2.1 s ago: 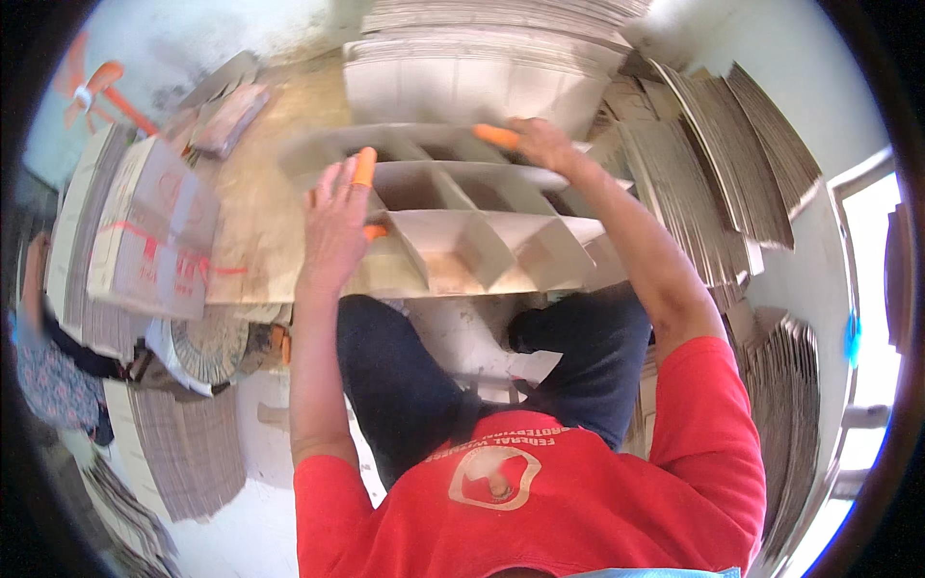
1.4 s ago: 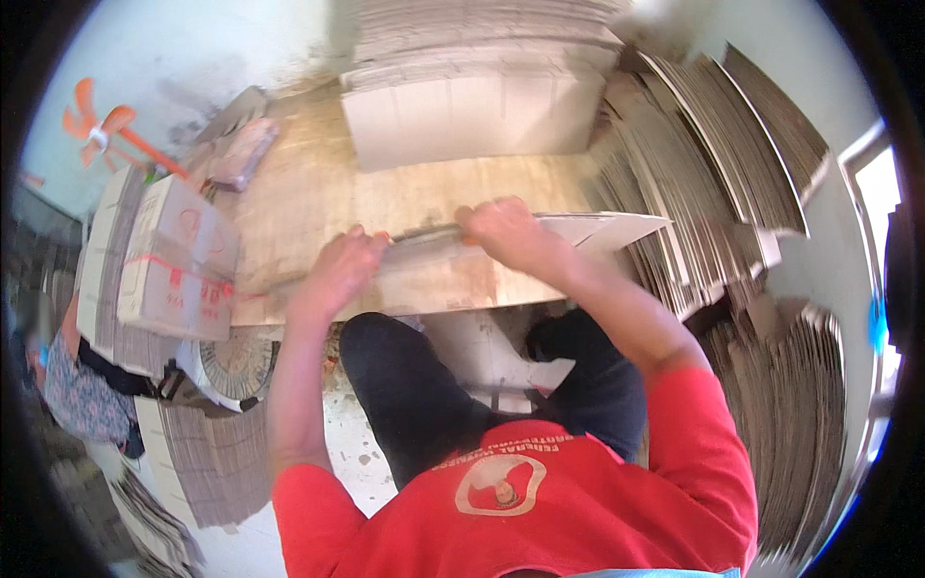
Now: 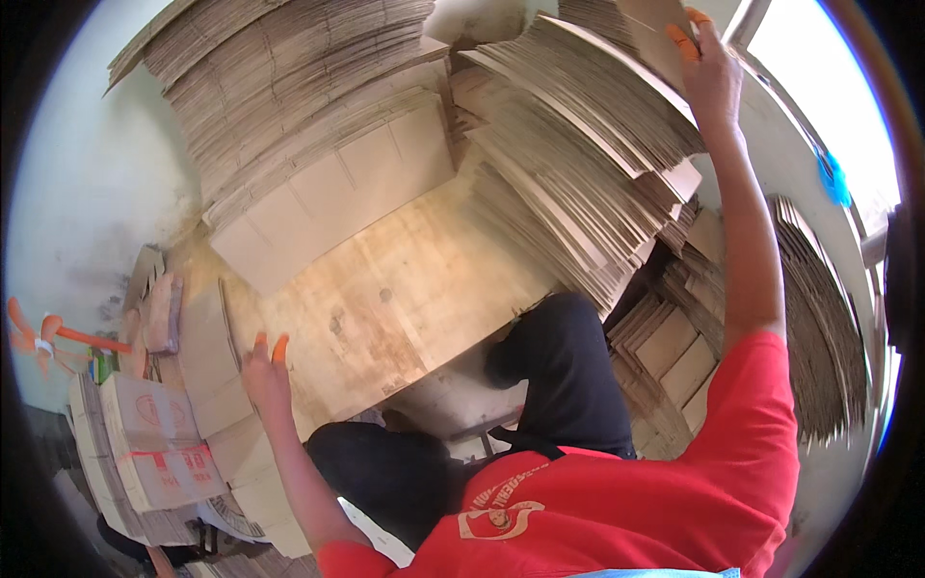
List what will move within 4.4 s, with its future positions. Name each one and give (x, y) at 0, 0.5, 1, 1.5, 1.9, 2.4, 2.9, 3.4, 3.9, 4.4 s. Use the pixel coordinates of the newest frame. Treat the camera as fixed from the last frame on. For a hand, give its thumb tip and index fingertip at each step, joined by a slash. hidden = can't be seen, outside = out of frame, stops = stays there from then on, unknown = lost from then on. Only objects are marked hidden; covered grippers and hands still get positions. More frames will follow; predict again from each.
short slotted cardboard sheet: (658, 32) (550, 64) (492, 111) (467, 138) (427, 142) (386, 188) (423, 156) (447, 147) (437, 141) (436, 148)
long slotted cardboard strip: (335, 195) (345, 195) (350, 199) (343, 233) (350, 259) (347, 297) (394, 295) (409, 275) (414, 271) (405, 295)
long slotted cardboard strip: hidden hidden hidden (325, 190) (325, 190) (325, 190) (325, 190) (336, 189) (344, 194) (348, 207)
left hand: (283, 341)/(261, 333) (373, 161)/(348, 131) (359, 154)/(357, 143) (385, 204)/(395, 201) (403, 226)/(415, 216) (402, 276)/(409, 268) (360, 169)/(342, 148) (361, 150)/(355, 139) (361, 164)/(358, 156) (364, 179)/(367, 170)
right hand: (675, 34)/(686, 21) (559, 114)/(567, 109) (500, 143)/(522, 113) (492, 150)/(505, 98) (470, 178)/(489, 120) (471, 254)/(448, 198) (494, 258)/(484, 194) (503, 232)/(500, 170) (497, 239)/(500, 176) (502, 243)/(499, 176)

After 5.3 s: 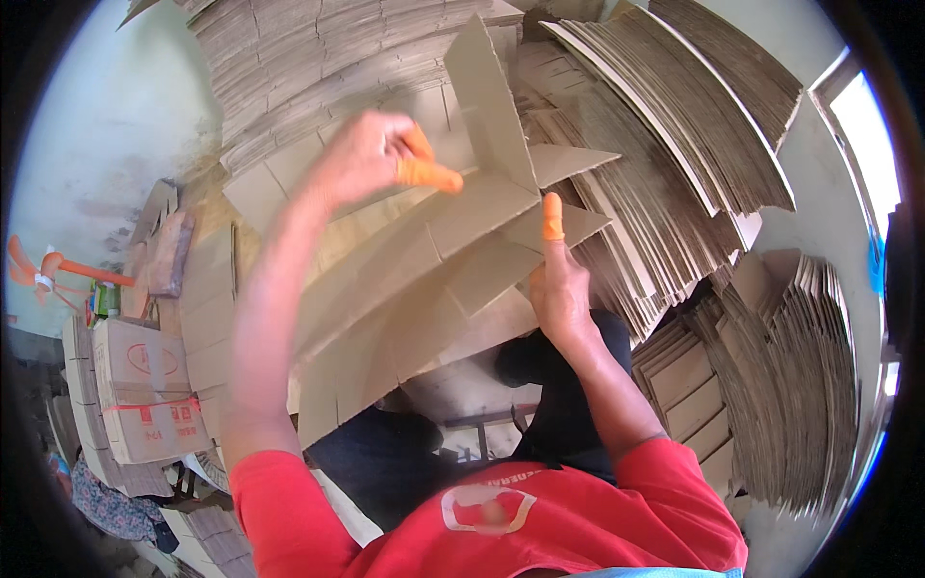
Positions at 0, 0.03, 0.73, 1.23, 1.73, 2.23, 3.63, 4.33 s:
short slotted cardboard sheet: (499, 159) (497, 159) (489, 141) (479, 146) (462, 169) (446, 198) (457, 203) (452, 207)
long slotted cardboard strip: (419, 325) (419, 328) (426, 281) (421, 332) (411, 373) (396, 383) (383, 372) (385, 362)
long slotted cardboard strip: (405, 253) (404, 257) (428, 226) (417, 250) (410, 279) (391, 306) (377, 278) (376, 291)
long slotted cardboard strip: (325, 166) (325, 166) (352, 154) (333, 176) (341, 211) (330, 249) (324, 238) (338, 247)
left hand: (442, 183)/(419, 164) (428, 170)/(401, 149) (384, 113)/(389, 105) (387, 131)/(396, 126) (381, 169)/(380, 154) (382, 201)/(378, 191) (407, 273)/(385, 237) (384, 182)/(371, 159)
right hand: (541, 269)/(553, 198) (540, 271)/(553, 199) (547, 256)/(549, 188) (547, 280)/(545, 208) (537, 292)/(531, 209) (525, 293)/(499, 210) (529, 270)/(496, 200) (522, 284)/(500, 222)

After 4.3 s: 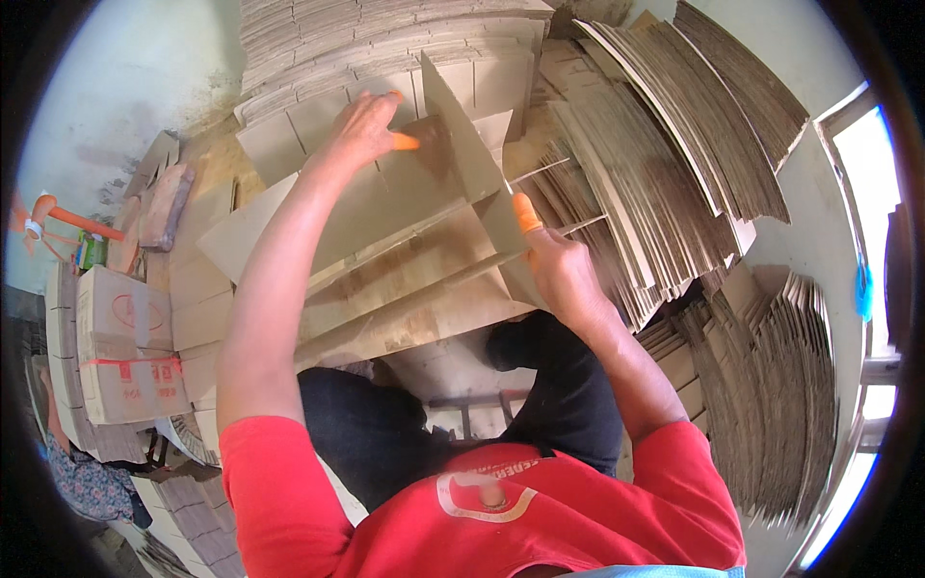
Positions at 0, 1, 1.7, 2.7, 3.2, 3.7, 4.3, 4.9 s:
short slotted cardboard sheet: (481, 176) (500, 209) (539, 222) stops
long slotted cardboard strip: (409, 311) (448, 287) (538, 296) stops
long slotted cardboard strip: (397, 246) (420, 231) (379, 232) stops
long slotted cardboard strip: (369, 195) (382, 179) (348, 182) stops
bundle of cardboard sheets: (691, 130) (691, 130) (691, 130) (750, 144) (845, 168) (830, 122) (840, 111) (819, 122)
left hand: (413, 145)/(402, 122) (404, 185)/(389, 160) (616, 116)/(608, 121) (728, 184)/(716, 164) (784, 165)/(783, 141) (798, 50)/(785, 52) (794, 25)/(766, 40) (572, 142)/(557, 122)
right hand: (538, 258)/(526, 196) (543, 234)/(521, 197) (734, 176)/(775, 144) (765, 206)/(781, 172) (847, 204)/(859, 171) (851, 114)/(850, 96) unknown

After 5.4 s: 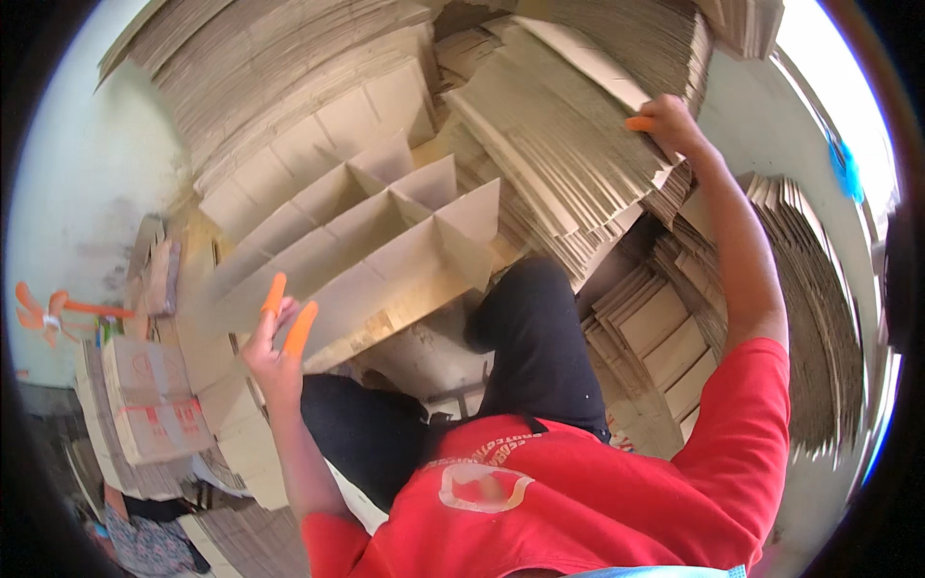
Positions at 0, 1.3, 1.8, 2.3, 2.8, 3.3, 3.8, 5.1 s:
long slotted cardboard strip: (369, 286) (332, 313) (306, 320) (279, 314) stops
long slotted cardboard strip: (340, 246) (340, 246) (340, 246) (307, 264) (265, 273) stops
long slotted cardboard strip: (306, 210) (306, 210) (306, 210) (306, 210) (290, 225) (286, 228) (281, 230) (273, 229)
short slotted cardboard sheet: (593, 72) (365, 200) (347, 221) (349, 221) (345, 229) (330, 227) (326, 224) (320, 235)
left hand: (305, 312)/(282, 285) (345, 284)/(349, 273) (359, 279)/(355, 270) (332, 243)/(322, 235) (276, 226)/(275, 216) (273, 232)/(271, 222) (270, 233)/(269, 224) (267, 227)/(265, 225)
right hand: (635, 125)/(650, 124) (393, 177)/(388, 158) (393, 246)/(351, 194) (400, 253)/(366, 208) (423, 268)/(378, 224) (403, 265)/(356, 222) (396, 256)/(361, 210) (340, 236)/(325, 228)

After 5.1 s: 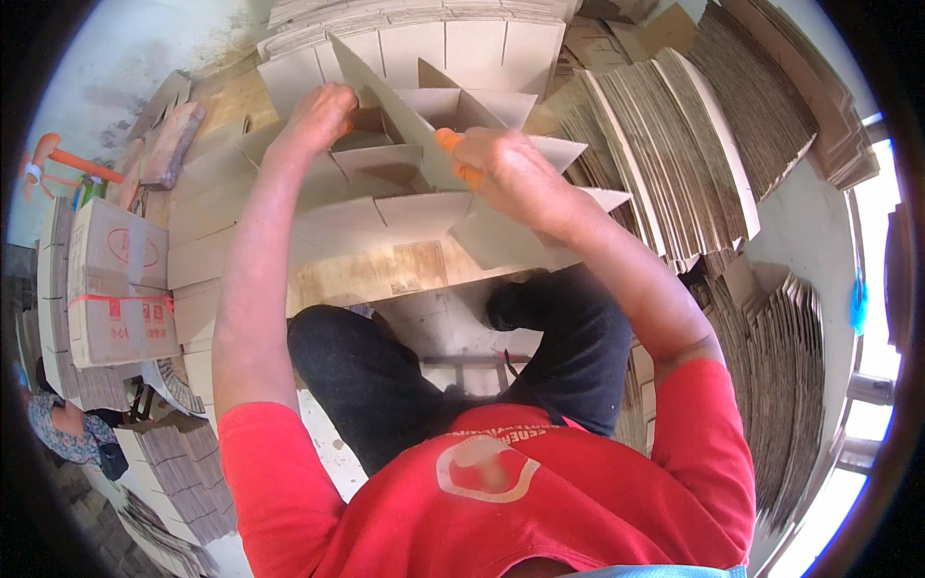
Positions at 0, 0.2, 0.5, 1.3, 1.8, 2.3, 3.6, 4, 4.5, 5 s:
short slotted cardboard sheet: (474, 108) (474, 108) (474, 108) (474, 108) (474, 108) (537, 164) (550, 299) stops
long slotted cardboard strip: (402, 217) (402, 217) (402, 217) (402, 217) (402, 217) (402, 217) (402, 217) (402, 217) (377, 284) (362, 294)
long slotted cardboard strip: (376, 166) (376, 166) (376, 166) (392, 165) (395, 189) (329, 196) stops
long slotted cardboard strip: (347, 123) (345, 115) (371, 135) stops
short slotted cardboard sheet: (431, 152) (436, 144) (439, 137) (440, 142) (449, 190) (474, 199) (466, 184) stops
short slotted cardboard sheet: (715, 133) (715, 133) (715, 133) (715, 133) (715, 133) (715, 133) (715, 116) (729, 104) (409, 163) (402, 170)
left hand: (339, 119)/(338, 115) (361, 121)/(354, 99) (387, 182)/(373, 143) (346, 163)/(353, 160) (358, 189)/(361, 179) (456, 208)/(453, 141) (373, 224)/(369, 195) (352, 264)/(325, 224) (365, 257)/(358, 249) (363, 249)/(356, 242)
right hand: (470, 164)/(456, 148) (481, 161)/(463, 124) (492, 166)/(471, 118) (486, 181)/(470, 126) (442, 177)/(444, 153) (581, 201)/(586, 179) (720, 184)/(727, 185) (748, 137)/(755, 109) (511, 148)/(492, 59) (468, 142)/(441, 52)

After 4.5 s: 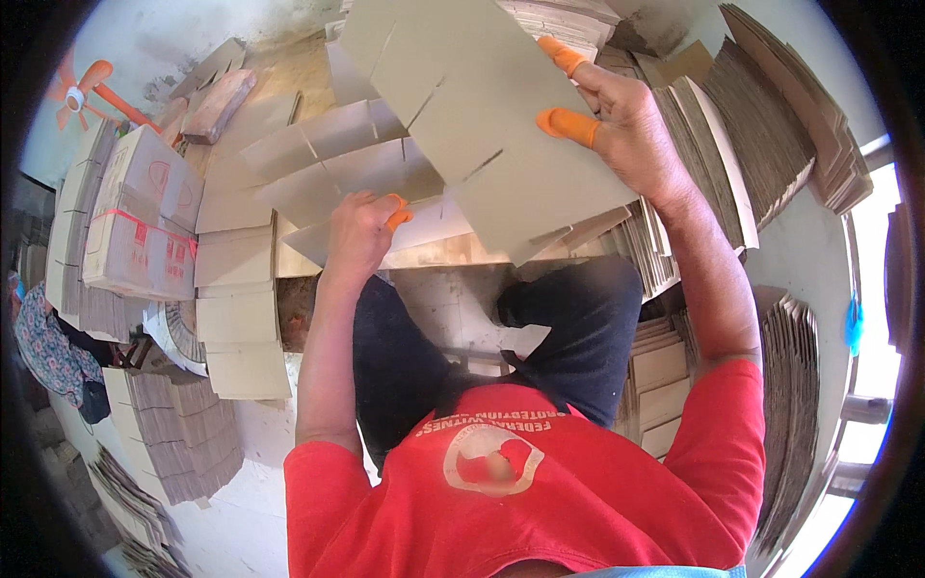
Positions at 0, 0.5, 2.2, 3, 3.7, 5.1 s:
long slotted cardboard strip: (358, 126) (358, 126) (358, 126) (344, 118) (361, 125) (435, 103)
short slotted cardboard sheet: (477, 116) (461, 125) (428, 123) (403, 134) (402, 139) (408, 178)
short slotted cardboard sheet: (723, 152) (723, 152) (723, 152) (723, 152) (723, 152) (718, 133)
left hand: (404, 217)/(400, 209) (404, 210)/(399, 203) (407, 206)/(400, 198) (334, 111)/(332, 100) (325, 121)/(327, 121) (330, 205)/(327, 184)
right hand: (552, 118)/(543, 55) (520, 111)/(507, 46) (497, 136)/(484, 83) (461, 184)/(444, 110) (473, 210)/(449, 140) (716, 196)/(732, 196)

